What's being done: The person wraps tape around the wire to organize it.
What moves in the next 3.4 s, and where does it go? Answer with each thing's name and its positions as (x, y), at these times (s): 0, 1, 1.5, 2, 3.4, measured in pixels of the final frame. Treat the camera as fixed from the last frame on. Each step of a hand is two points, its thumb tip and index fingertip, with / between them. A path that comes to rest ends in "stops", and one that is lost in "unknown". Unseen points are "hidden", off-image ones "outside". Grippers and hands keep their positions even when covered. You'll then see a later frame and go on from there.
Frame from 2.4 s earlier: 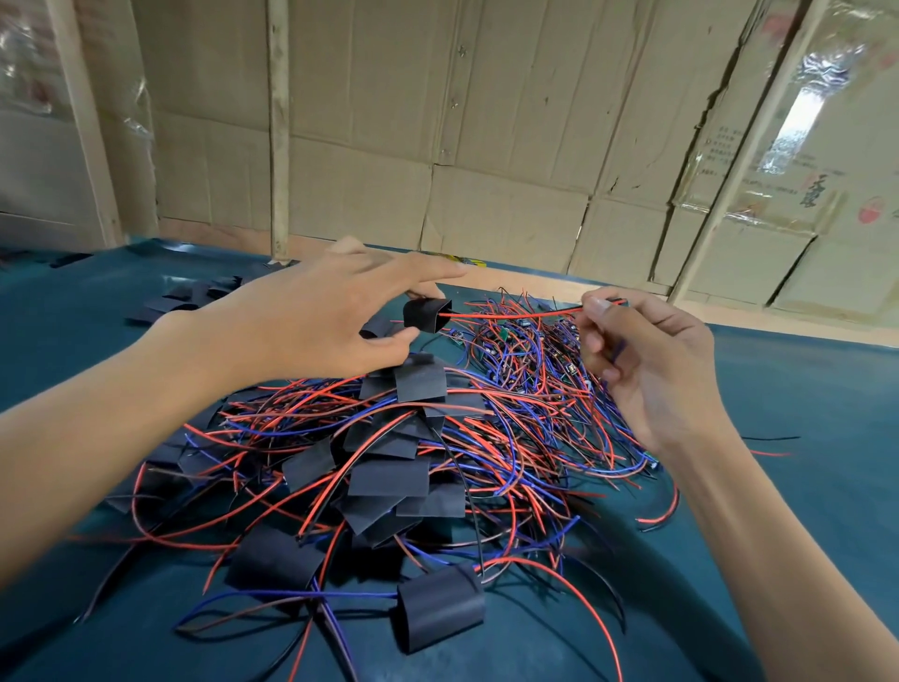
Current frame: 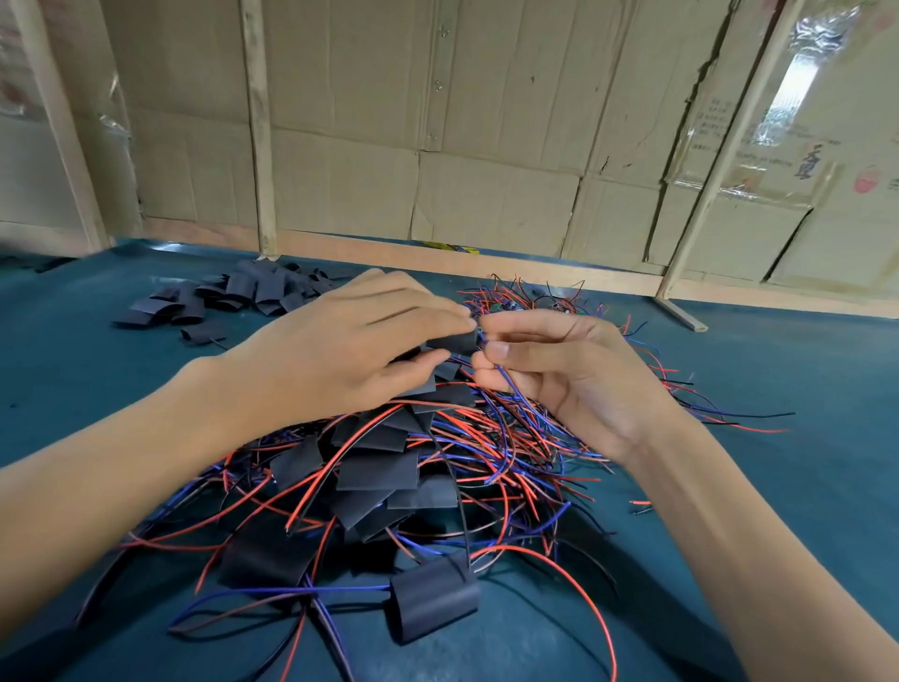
black heat-shrink sleeve: (452, 342) (386, 354) stops
black heat-shrink sleeve: hidden hidden (220, 339) (216, 327) (225, 237)
small circuit board with colored wires: hidden hidden hidden (573, 374) (677, 230)
left hand: (470, 347)/(471, 317) (242, 343)/(245, 327) (251, 335)/(223, 339) (251, 322)/(222, 351) (230, 248)/(219, 223)
right hand: (496, 363)/(479, 334) (588, 369)/(572, 362) (577, 359)/(595, 389) (567, 380)/(571, 378) (662, 233)/(667, 230)

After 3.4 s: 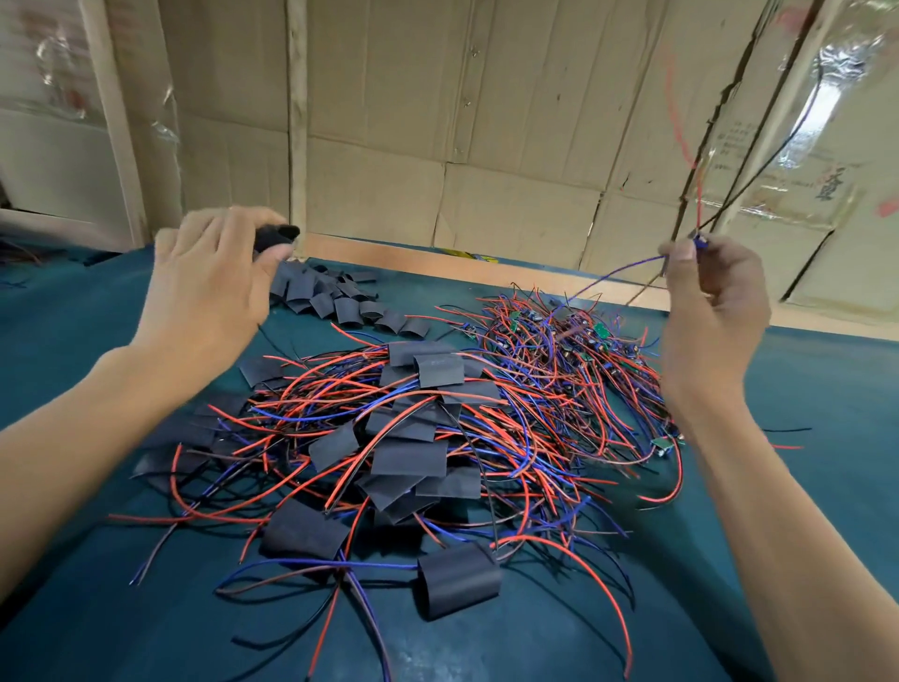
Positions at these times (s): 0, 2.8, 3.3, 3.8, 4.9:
black heat-shrink sleeve: (274, 236) (475, 373) (487, 377) (501, 404) (446, 305)
small circuit board with colored wires: (700, 245) (706, 288) (708, 303) (690, 319) (554, 321)
left hand: (278, 247)/(269, 223) (492, 384)/(481, 342) (501, 394)/(489, 350) (513, 419)/(505, 371) (457, 316)/(448, 266)
right hand: (685, 247)/(690, 245) (701, 240)/(701, 270) (708, 257)/(704, 278) (685, 279)/(682, 297) (530, 275)/(564, 323)

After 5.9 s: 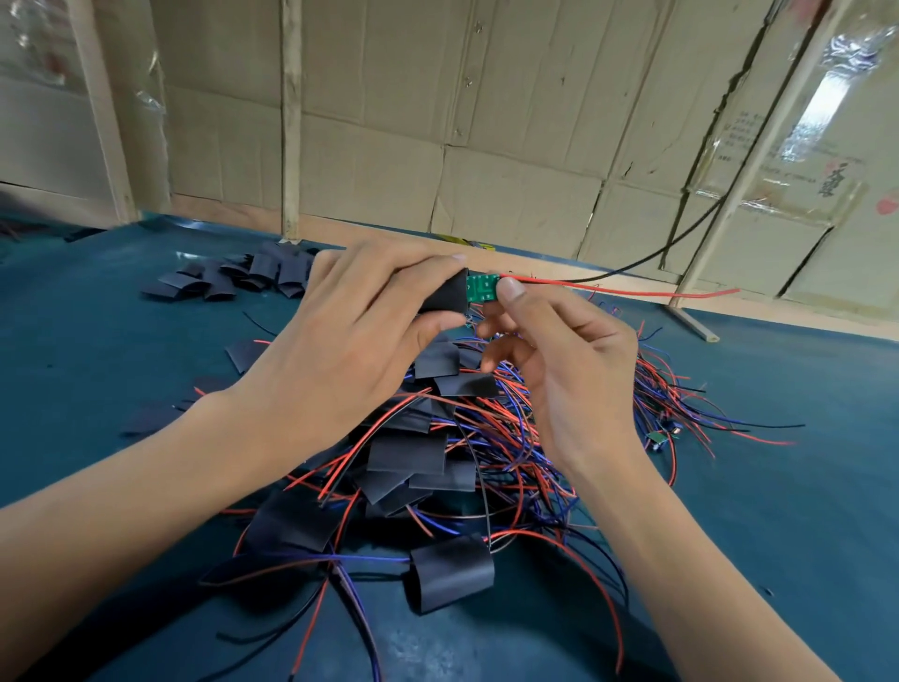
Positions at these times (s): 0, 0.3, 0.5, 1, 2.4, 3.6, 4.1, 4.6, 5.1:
black heat-shrink sleeve: (447, 293) (449, 299) (452, 309) (451, 323) (442, 348) hidden hidden hidden hidden
small circuit board with colored wires: (483, 288) (478, 294) (475, 302) (478, 310) hidden hidden hidden hidden hidden
black heat-shrink sleeve: hidden hidden hidden hidden (345, 295) (449, 372) (456, 359) (463, 345) (460, 353)
small circuit board with colored wires: hidden hidden hidden hidden (659, 378) (678, 276) (681, 282) (694, 277) (704, 277)
left hand: (449, 300)/(441, 252) (447, 307)/(443, 259) (447, 320)/(450, 271) (453, 337)/(455, 289) (361, 312)/(355, 287) (445, 392)/(465, 325) unknown
right hand: (503, 294)/(488, 307) (495, 301)/(485, 308) (478, 314)/(470, 320) (505, 282)/(488, 314) (686, 314)/(681, 302) (681, 281)/(660, 261) (687, 283)/(668, 264) (696, 280)/(674, 257) (707, 280)/(682, 255)

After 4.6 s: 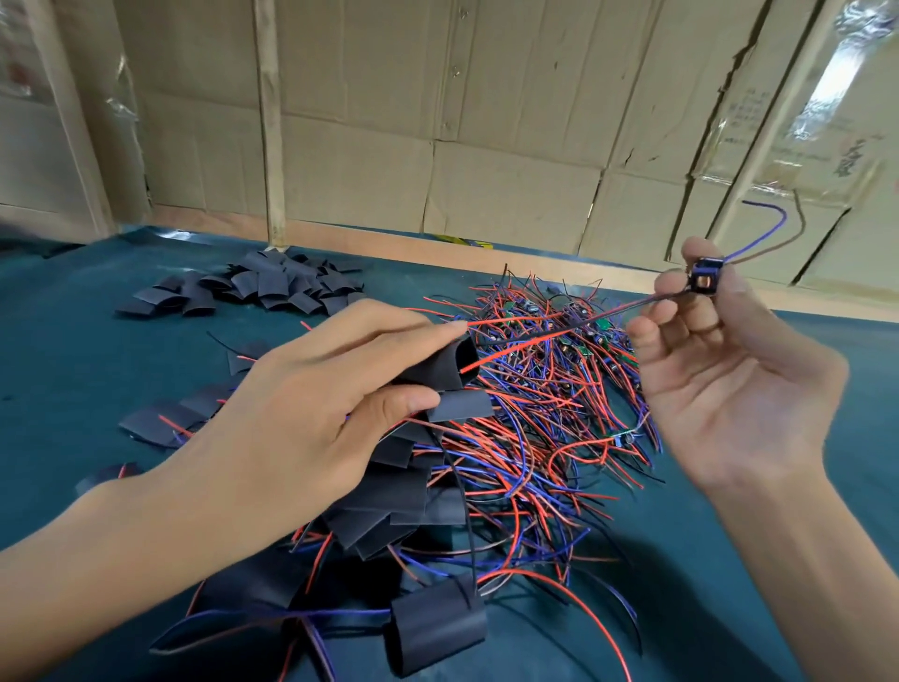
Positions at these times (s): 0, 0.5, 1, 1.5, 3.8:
black heat-shrink sleeve: (442, 366) (440, 374) (448, 379) (464, 404) (436, 392)
small circuit board with colored wires: (705, 276) (717, 276) (718, 276) (705, 277) (480, 389)
left hand: (434, 387)/(459, 328) (438, 406)/(464, 340) (440, 413)/(466, 345) (451, 430)/(480, 351) (426, 403)/(456, 331)
right hand: (708, 279)/(682, 254) (721, 279)/(690, 252) (717, 282)/(694, 255) (705, 283)/(687, 257) (495, 408)/(482, 354)

